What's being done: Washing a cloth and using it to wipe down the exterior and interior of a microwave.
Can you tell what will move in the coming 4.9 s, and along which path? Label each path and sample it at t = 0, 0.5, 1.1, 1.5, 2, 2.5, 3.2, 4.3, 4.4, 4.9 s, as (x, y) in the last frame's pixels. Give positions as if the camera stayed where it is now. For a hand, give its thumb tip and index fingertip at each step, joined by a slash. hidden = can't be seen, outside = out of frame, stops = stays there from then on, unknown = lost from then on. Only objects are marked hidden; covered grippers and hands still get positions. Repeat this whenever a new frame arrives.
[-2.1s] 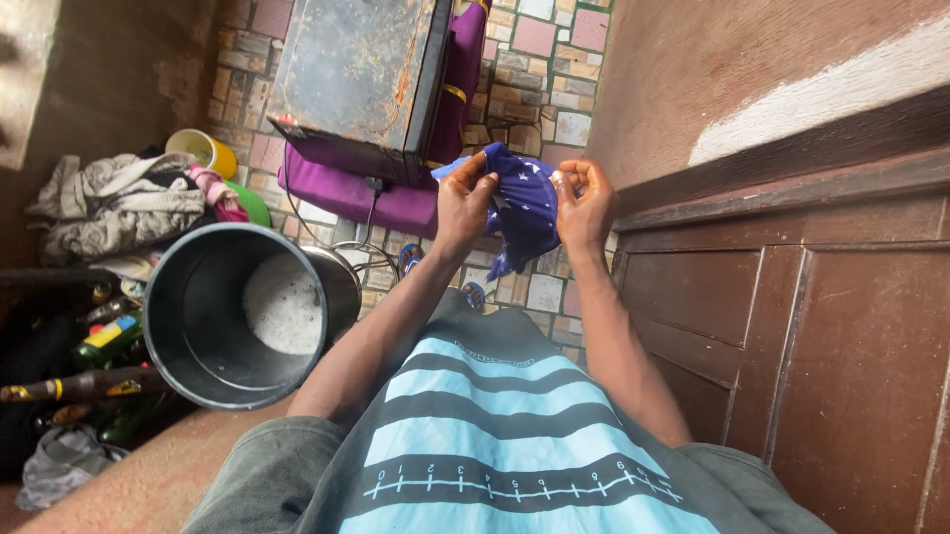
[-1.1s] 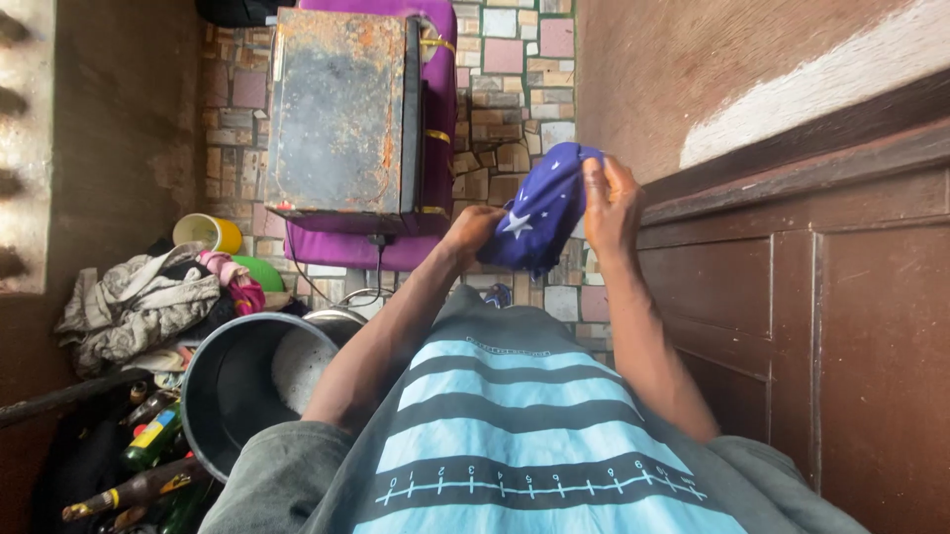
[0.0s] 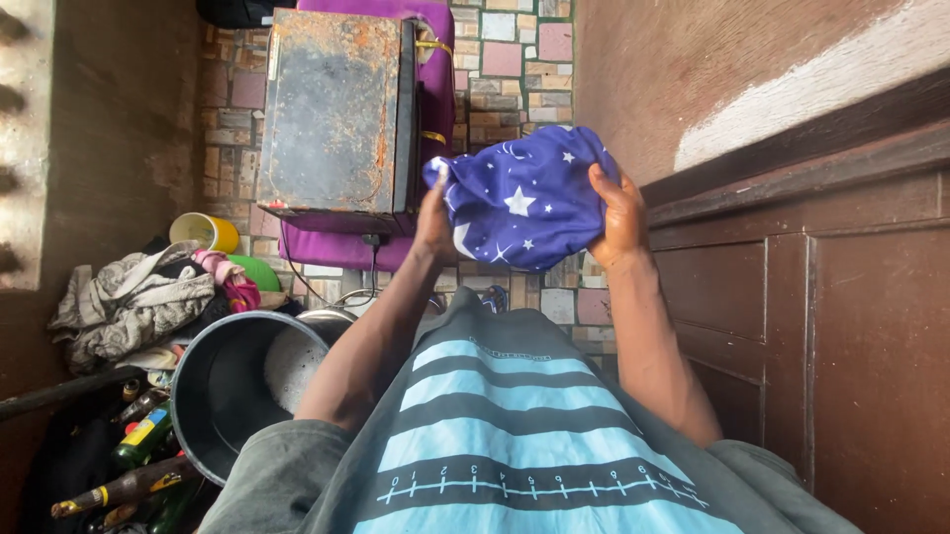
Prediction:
purple star-patterned cloth: (522, 199) (534, 203) (527, 198) (528, 213) (531, 227) (517, 225) (523, 215) (504, 211) (513, 207) (557, 186)
left hand: (441, 169)/(475, 170) (438, 145)/(451, 155) (437, 155)/(434, 165) (380, 160)/(369, 153) (416, 192)/(416, 174) (416, 212)/(414, 164) (397, 178)/(404, 180) (508, 188)/(512, 193) (511, 186)/(519, 191) (526, 173)/(541, 161)
right hand: (611, 164)/(581, 150) (646, 171)/(636, 182) (640, 189)/(636, 181) (650, 195)/(664, 186) (652, 199)/(665, 179) (619, 209)/(630, 183) (658, 193)/(657, 193) (517, 242)/(516, 228) (542, 224)/(522, 223) (618, 201)/(564, 184)

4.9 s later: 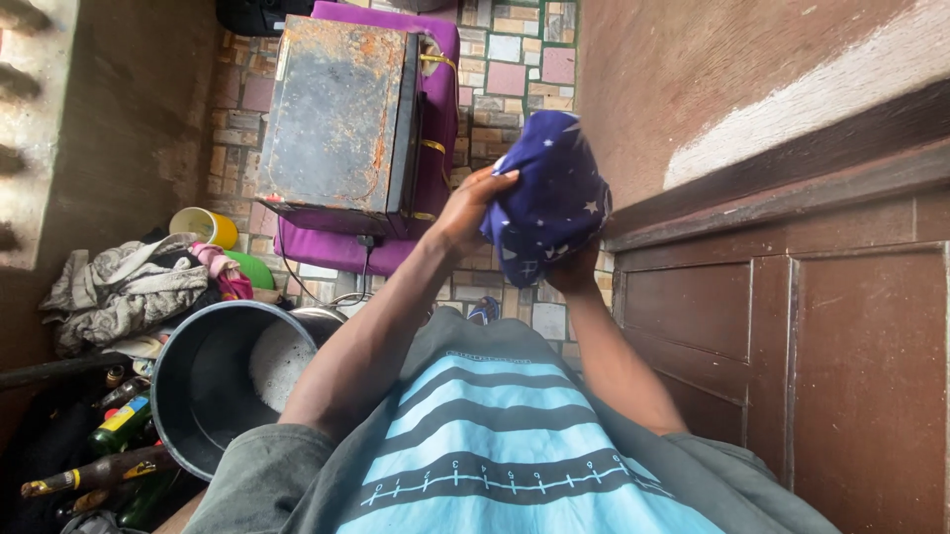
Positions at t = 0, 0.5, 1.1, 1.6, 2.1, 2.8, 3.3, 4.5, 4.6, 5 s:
purple star-patterned cloth: (546, 193) (491, 212) (471, 186) (457, 210) (476, 244) (486, 236) (488, 232) (461, 231) (456, 223) (399, 200)
left hand: (514, 176)/(530, 166) (425, 198)/(438, 187) (472, 196)/(478, 199) (428, 207)/(452, 202) (467, 220)/(478, 218) (463, 226)/(473, 214) (477, 241)/(479, 224) (392, 219)/(429, 205) (378, 227)/(415, 201) (323, 204)/(384, 198)
right hand: (607, 212)/(556, 194) (549, 212)/(558, 197) (466, 249)/(465, 205) (481, 215)/(492, 198) (501, 220)/(506, 201) (532, 199)/(536, 182) (512, 231)/(508, 218) (514, 189)/(498, 182) (513, 195)/(494, 187) (470, 178)/(420, 189)

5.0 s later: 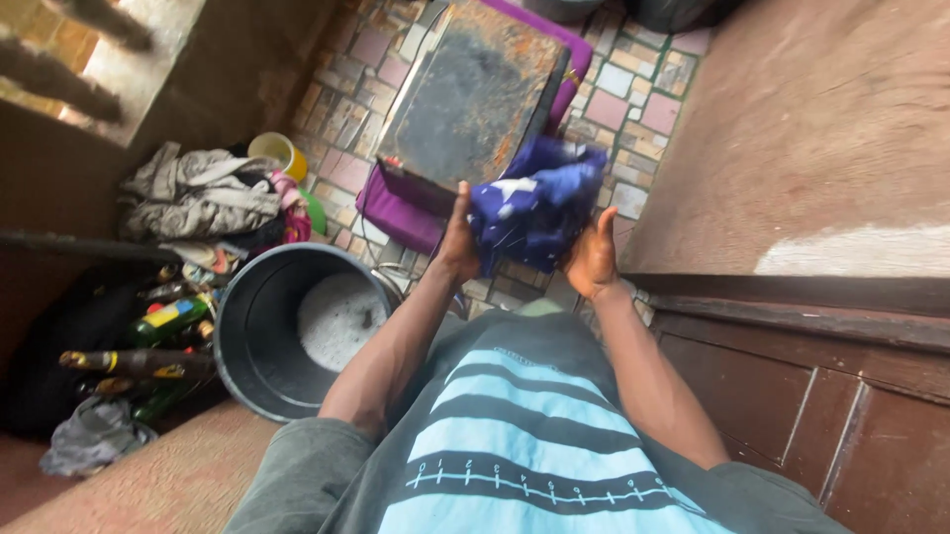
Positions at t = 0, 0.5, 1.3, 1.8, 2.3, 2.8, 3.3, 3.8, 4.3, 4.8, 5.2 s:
purple star-patterned cloth: (531, 205) (511, 194) (528, 121) (521, 130) (507, 141) (528, 112) (457, 111) (472, 124) (468, 108) (503, 140) (554, 150)
left hand: (461, 185)/(511, 196) (482, 170)/(495, 182) (516, 116)/(506, 91) (468, 136)/(494, 112) (497, 144)/(490, 134) (443, 163)/(401, 140) (433, 185)/(408, 152) (435, 178)/(403, 152) (433, 183)/(404, 155) (436, 169)/(407, 152) (444, 169)/(409, 151)
right hand: (618, 209)/(553, 200) (548, 158)/(534, 164) (581, 66)/(548, 76) (538, 105)/(529, 104) (512, 139)/(503, 137) (528, 115)/(533, 93) (471, 127)/(446, 107) (486, 132)/(465, 131) (472, 121)/(461, 115) (510, 136)/(500, 133) (561, 140)/(550, 141)

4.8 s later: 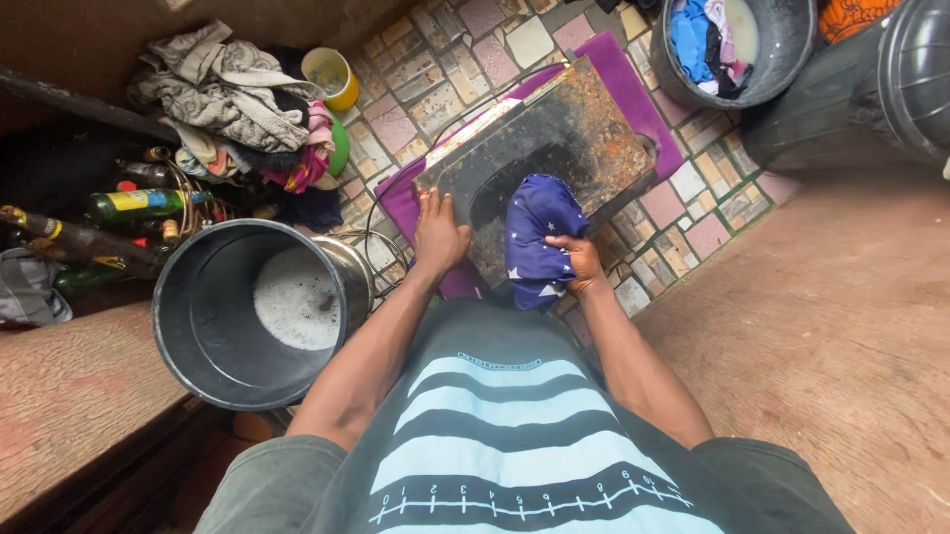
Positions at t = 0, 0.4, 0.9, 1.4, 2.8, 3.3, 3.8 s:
purple star-patterned cloth: (540, 237) (584, 264) (628, 286) (652, 222) (659, 156) (630, 151) (626, 146)
rusty black microwave: (537, 174) (537, 174) (537, 174) (537, 174) (551, 213) stops
left hand: (463, 227)/(445, 193) (469, 237)/(445, 201) (492, 248)/(473, 221) (465, 198)/(415, 189) (408, 210)/(437, 205) (402, 220)/(434, 207) (496, 219)/(488, 211)
right hand: (549, 239)/(542, 227) (596, 260)/(586, 252) (657, 267)/(641, 254) (686, 192)/(659, 184) (693, 124)/(667, 124) (657, 116)/(654, 120) (659, 109)/(655, 115)

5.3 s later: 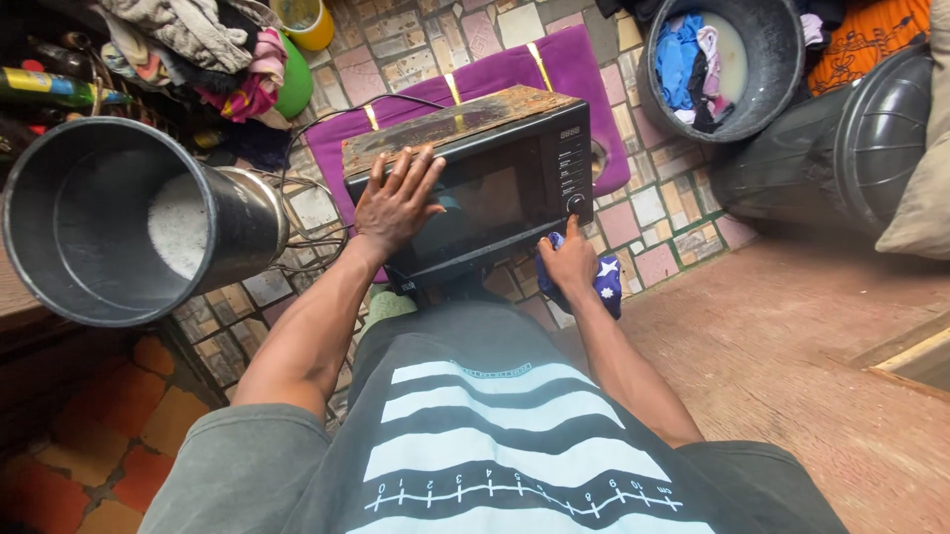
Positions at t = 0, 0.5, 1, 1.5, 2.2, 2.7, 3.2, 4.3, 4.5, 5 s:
purple star-patterned cloth: (582, 277) (578, 280) (584, 251) (560, 210) (576, 206) (575, 203) (576, 202) (560, 193) (559, 190) (556, 197)
rusty black microwave: (472, 190) (477, 190) (469, 185) (463, 178) (468, 179) (469, 180) (482, 188) (452, 213) (444, 217) (445, 210)
left hand: (443, 205)/(434, 156) (449, 208)/(443, 150) (436, 186)/(413, 129) (421, 152)/(406, 125) (532, 147)/(488, 115) (574, 133)/(526, 110) (550, 161)/(528, 154) (332, 278)/(277, 259) (295, 280)/(220, 259) (297, 274)/(234, 249)
right hand: (542, 240)/(576, 213) (550, 243)/(574, 209) (573, 207)/(579, 201) (540, 159)/(559, 155) (554, 163)/(555, 171) (564, 161)/(555, 169) (570, 146)/(560, 151) (546, 132)/(574, 127) stops

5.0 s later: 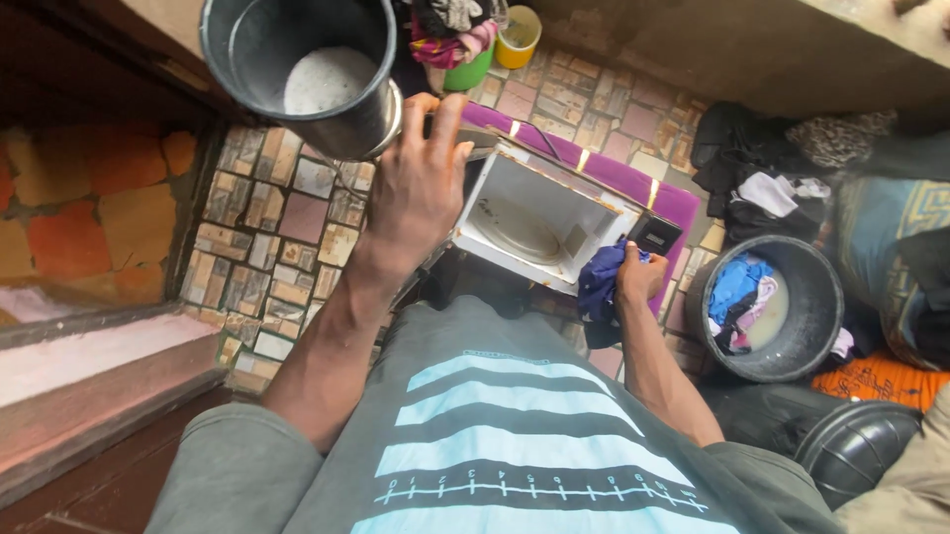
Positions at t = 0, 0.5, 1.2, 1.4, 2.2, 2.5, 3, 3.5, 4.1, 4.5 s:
purple star-patterned cloth: (601, 289) (580, 282) (526, 210) (517, 185) (517, 192) (525, 200) (588, 243) (555, 231) (669, 292) (672, 310)
rusty black microwave: (549, 215) (560, 206) (556, 207) (559, 213) (568, 204) (572, 206) (568, 200) (566, 202) (613, 200) (640, 205)
left hand: (470, 147)/(463, 95) (471, 145)/(466, 98) (471, 141)/(460, 80) (467, 141)/(445, 72) (476, 134)/(480, 76) (484, 146)/(487, 73) (477, 133)/(489, 89) (461, 127)/(471, 82) (482, 124)/(490, 91) (516, 111)/(523, 90)
right hand: (631, 242)/(649, 255) (625, 250)/(607, 248) (562, 187)/(554, 180) (552, 168)/(559, 152) (528, 182)/(542, 160) (570, 183)/(542, 164) (618, 230)/(616, 219) (604, 208)/(583, 198) (723, 294)/(709, 276) (724, 295)/(705, 292)

